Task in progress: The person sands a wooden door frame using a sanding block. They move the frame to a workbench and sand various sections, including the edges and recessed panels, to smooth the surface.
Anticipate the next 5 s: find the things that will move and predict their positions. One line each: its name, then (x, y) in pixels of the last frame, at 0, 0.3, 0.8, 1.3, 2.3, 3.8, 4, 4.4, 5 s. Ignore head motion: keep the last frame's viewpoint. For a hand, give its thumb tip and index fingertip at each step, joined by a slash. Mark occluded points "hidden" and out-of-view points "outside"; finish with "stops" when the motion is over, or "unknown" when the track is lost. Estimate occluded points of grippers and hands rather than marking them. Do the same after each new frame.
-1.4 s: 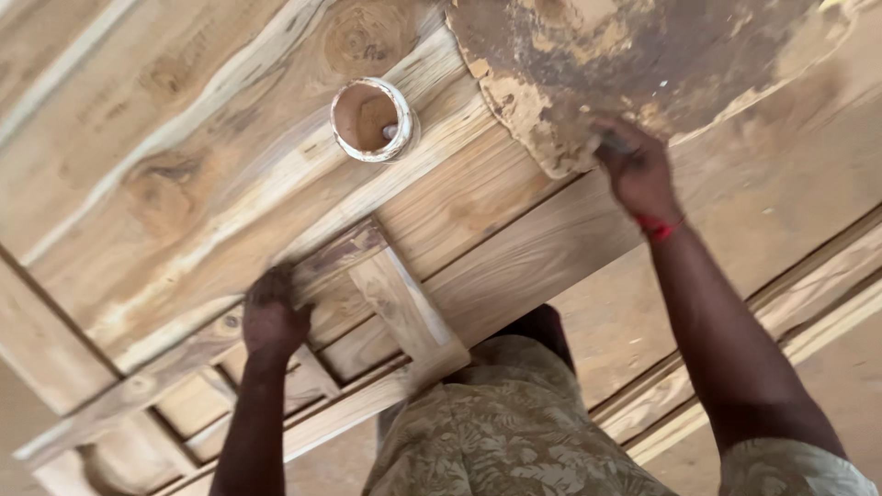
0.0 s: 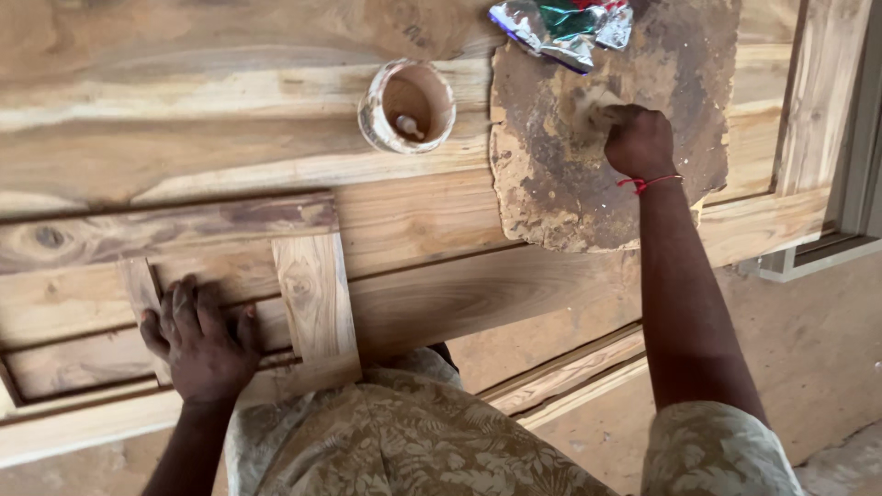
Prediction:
small flat putty scraper: (606, 114) (592, 113) (587, 135) (401, 246) (313, 229) (280, 242) (226, 235) (208, 243) (247, 229)
left hand: (247, 311)/(206, 288) (248, 305)/(206, 283) (238, 312)/(197, 286) (234, 314)/(198, 289) (206, 344)/(188, 323) stops
right hand: (618, 123)/(603, 110) (598, 126)/(591, 104) (599, 137)/(584, 130) (396, 250)/(380, 228) (344, 237)/(305, 237) (309, 255)/(277, 245) (268, 253)/(231, 240) (243, 269)/(206, 256) (291, 232)/(256, 245)

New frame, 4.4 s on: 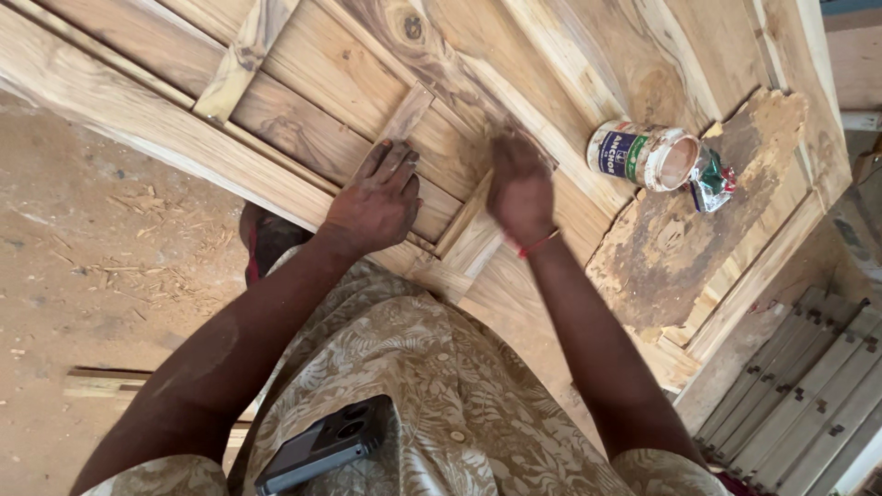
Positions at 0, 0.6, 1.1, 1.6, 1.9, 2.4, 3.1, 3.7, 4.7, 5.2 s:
small flat putty scraper: (507, 136) (520, 146) (498, 118) (519, 92) (549, 119) (517, 111) (417, 23) (411, 27) (359, 31) outside
left hand: (418, 202)/(409, 176) (417, 200)/(408, 175) (417, 200)/(408, 172) (421, 173)/(416, 126) (435, 195)/(447, 154) (416, 177)/(437, 140) (293, 163)/(296, 145) (297, 171)/(295, 156) (289, 173)/(287, 161) (283, 175)/(284, 161)
right hand: (508, 171)/(495, 143) (551, 174)/(515, 162) (507, 134)/(494, 103) (522, 105)/(514, 71) (548, 134)/(551, 104) (507, 117)/(511, 85) (433, 57)/(410, 14) (429, 68)/(411, 23) (375, 79)/(353, 27) (351, 42)/outside

